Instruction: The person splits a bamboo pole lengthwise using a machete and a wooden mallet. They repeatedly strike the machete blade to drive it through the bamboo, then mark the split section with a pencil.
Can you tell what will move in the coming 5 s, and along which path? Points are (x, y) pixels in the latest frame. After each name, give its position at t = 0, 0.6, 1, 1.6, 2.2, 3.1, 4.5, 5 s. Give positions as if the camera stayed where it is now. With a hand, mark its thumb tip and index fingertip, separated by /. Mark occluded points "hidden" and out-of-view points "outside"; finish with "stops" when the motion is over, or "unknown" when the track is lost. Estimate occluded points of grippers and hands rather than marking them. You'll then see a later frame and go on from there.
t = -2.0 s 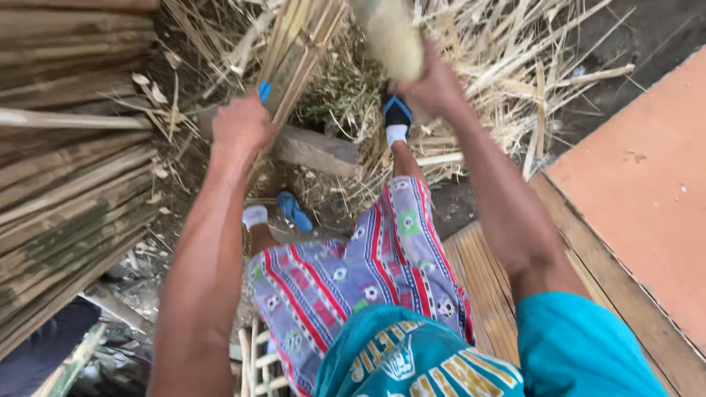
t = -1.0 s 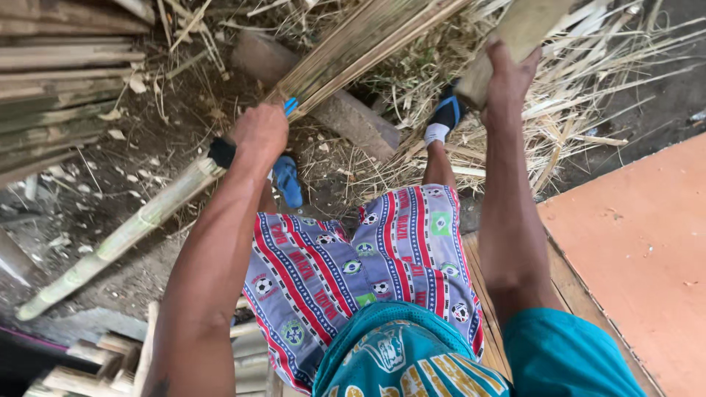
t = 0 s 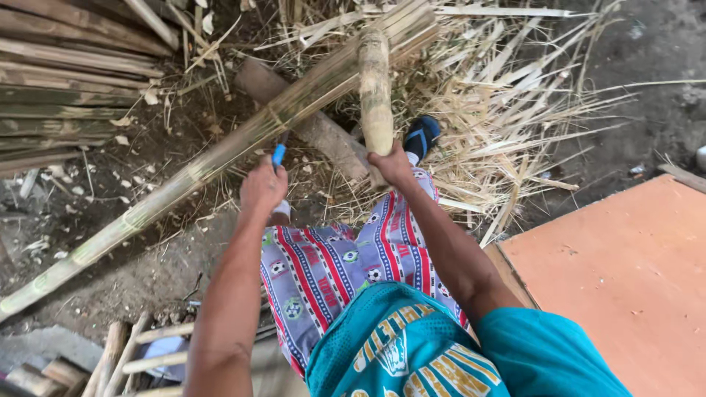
long green bamboo pole: (270, 119) (270, 119) (270, 119) (270, 119) (270, 119) (270, 119) (299, 100) (307, 91)
machete with blue handle: (280, 148) (332, 155) (377, 133) (422, 109) stops
wooden club mallet: (376, 97) (389, 167) (414, 143) (444, 124) stops
yellow pencil: hidden hidden hidden (360, 234) (360, 234) (364, 218) (426, 59) (424, 46)
left hand: (279, 167)/(269, 164) (312, 194)/(306, 173) (356, 180)/(355, 153) (337, 210)/(346, 200) (319, 224)/(326, 220) (351, 217)/(356, 213) (391, 84)/(383, 37) (377, 64)/(378, 15)
right hand: (370, 156)/(388, 141) (371, 188)/(380, 187) (383, 186)/(406, 182) (352, 207)/(359, 208) (325, 227)/(326, 226) (358, 211)/(365, 210) (419, 56)/(420, 50) (425, 38)/(423, 36)

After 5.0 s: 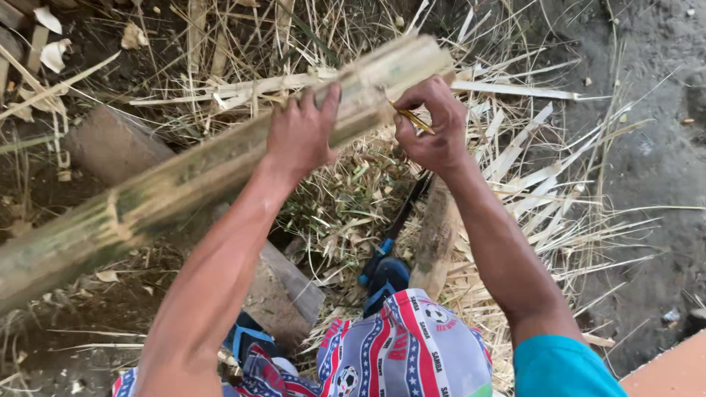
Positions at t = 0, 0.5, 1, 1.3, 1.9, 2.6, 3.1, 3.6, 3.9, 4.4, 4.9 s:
long green bamboo pole: (199, 180) (216, 195) (215, 196) (214, 195) (210, 188) (212, 186) (205, 204) (206, 202) (204, 201) (252, 202) (226, 207)
yellow pencil: (413, 118) (408, 119) (402, 120) (406, 124) (406, 129) (402, 128) (411, 141) (399, 133) (400, 136) (478, 112) (412, 148)
left hand: (327, 152)/(332, 82) (345, 177)/(343, 101) (344, 178)/(343, 103) (344, 176)/(343, 103) (331, 160)/(327, 87) (335, 166)/(327, 90) (325, 166)/(327, 103) (325, 167)/(326, 100) (324, 166)/(325, 100) (340, 175)/(338, 117) (362, 187)/(353, 108)
right hand: (407, 114)/(405, 108) (401, 117)/(409, 119) (395, 118)/(407, 124) (397, 118)/(407, 124) (390, 117)/(393, 120) (387, 115)/(398, 124) (398, 131)/(402, 131) (386, 122)/(396, 131) (390, 128)/(398, 136) (460, 102)/(471, 106) (403, 137)/(408, 135)

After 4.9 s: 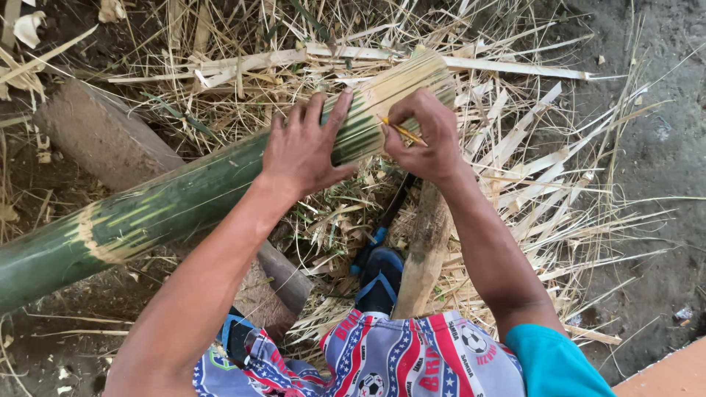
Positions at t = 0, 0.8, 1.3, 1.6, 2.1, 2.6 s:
left hand: (353, 174)/(344, 88) (349, 177)/(337, 89) (349, 177)/(337, 90) (349, 173)/(334, 86) (349, 168)/(328, 79) (347, 166)/(323, 81)
right hand: (396, 120)/(401, 118) (389, 122)/(399, 126) (390, 118)/(399, 124) (394, 122)/(404, 126) (385, 119)/(393, 127) (376, 121)/(385, 127)

